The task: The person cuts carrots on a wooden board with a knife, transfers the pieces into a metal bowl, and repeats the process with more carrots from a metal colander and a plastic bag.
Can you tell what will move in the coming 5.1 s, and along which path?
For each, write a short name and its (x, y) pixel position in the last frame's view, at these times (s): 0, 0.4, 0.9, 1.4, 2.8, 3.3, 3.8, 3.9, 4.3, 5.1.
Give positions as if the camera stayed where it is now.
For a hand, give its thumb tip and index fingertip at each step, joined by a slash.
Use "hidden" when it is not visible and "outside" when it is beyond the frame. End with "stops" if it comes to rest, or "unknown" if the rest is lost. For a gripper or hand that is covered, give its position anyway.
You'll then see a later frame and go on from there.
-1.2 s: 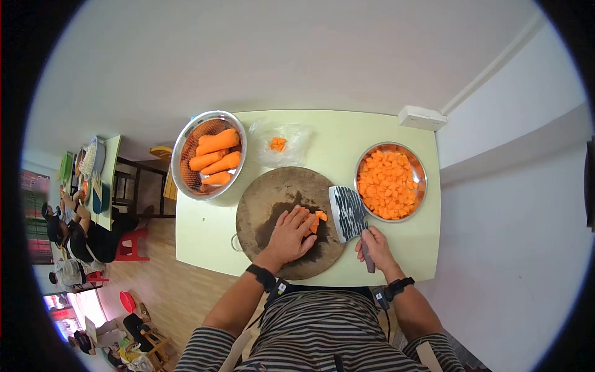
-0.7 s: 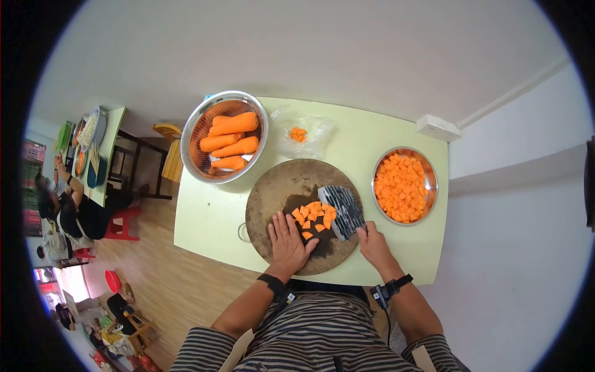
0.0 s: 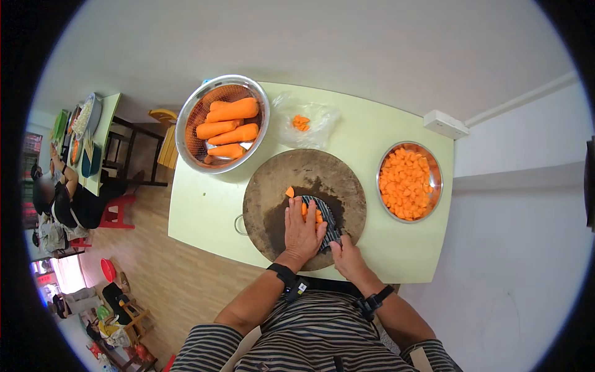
cleaver with patterned blade: (326, 225) (346, 224) (414, 213) (435, 210) (412, 243) (418, 252) (427, 271) (427, 269) (361, 236) (299, 224)
bunch of chopped carrot pieces: (311, 213) (332, 210) (409, 191) (415, 184) hidden hidden hidden hidden hidden hidden
single carrot wedge: (290, 193) (290, 193) (290, 193) (290, 193) (307, 247) (315, 249) (396, 185) hidden hidden hidden
left hand: (323, 225)/(311, 201) (341, 224)/(335, 200) (413, 210)/(416, 184) (423, 185)/(420, 166) (302, 252)/(304, 242) (312, 252)/(310, 245) (406, 193)/(396, 189) (400, 196)/(391, 198) (354, 239)/(352, 248) (292, 224)/(292, 222)
right hand: (331, 243)/(339, 243) (348, 244)/(351, 250) (410, 231)/(407, 237) (438, 230)/(436, 233) (414, 265)/(411, 269) (417, 274)/(413, 276) (422, 292)/(419, 292) (423, 290)/(420, 289) (372, 271)/(371, 256) (396, 193)/(396, 177)

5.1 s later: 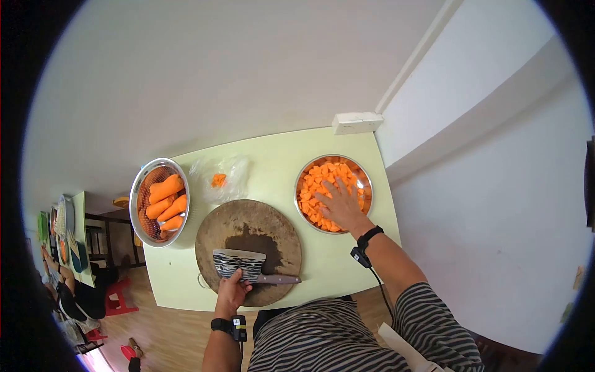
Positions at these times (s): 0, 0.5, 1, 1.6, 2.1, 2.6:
right hand: (323, 209)/(317, 195) (338, 203)/(335, 188) (326, 203)/(323, 186) (326, 206)/(322, 195) (289, 287)/(280, 276) (286, 284)/(281, 270)

